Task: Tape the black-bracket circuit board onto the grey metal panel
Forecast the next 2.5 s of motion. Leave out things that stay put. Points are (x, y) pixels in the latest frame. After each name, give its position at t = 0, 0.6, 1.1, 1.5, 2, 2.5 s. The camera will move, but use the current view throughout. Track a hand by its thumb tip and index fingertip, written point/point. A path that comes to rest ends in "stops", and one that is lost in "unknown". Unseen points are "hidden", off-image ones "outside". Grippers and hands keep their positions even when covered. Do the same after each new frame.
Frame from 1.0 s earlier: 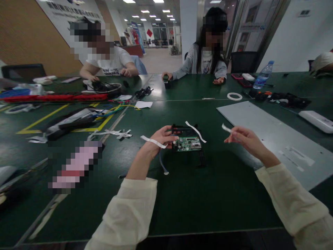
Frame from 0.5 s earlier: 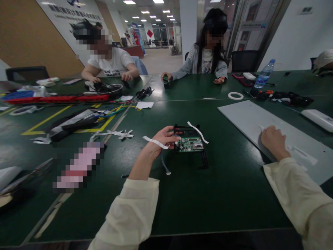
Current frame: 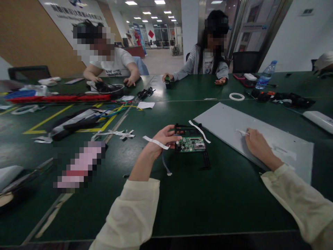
green circuit board on black bracket: (191, 144) (191, 143) (200, 148) (206, 149) stops
grey metal panel: (255, 144) (224, 151) (206, 161) stops
short white tape strip: (245, 137) (218, 149) (227, 140) (233, 137) (232, 137) (231, 139)
left hand: (183, 139)/(180, 128) (183, 138)/(180, 127) (192, 142)/(188, 132) (197, 144)/(192, 136) (197, 159)/(199, 135) (201, 158)/(202, 136)

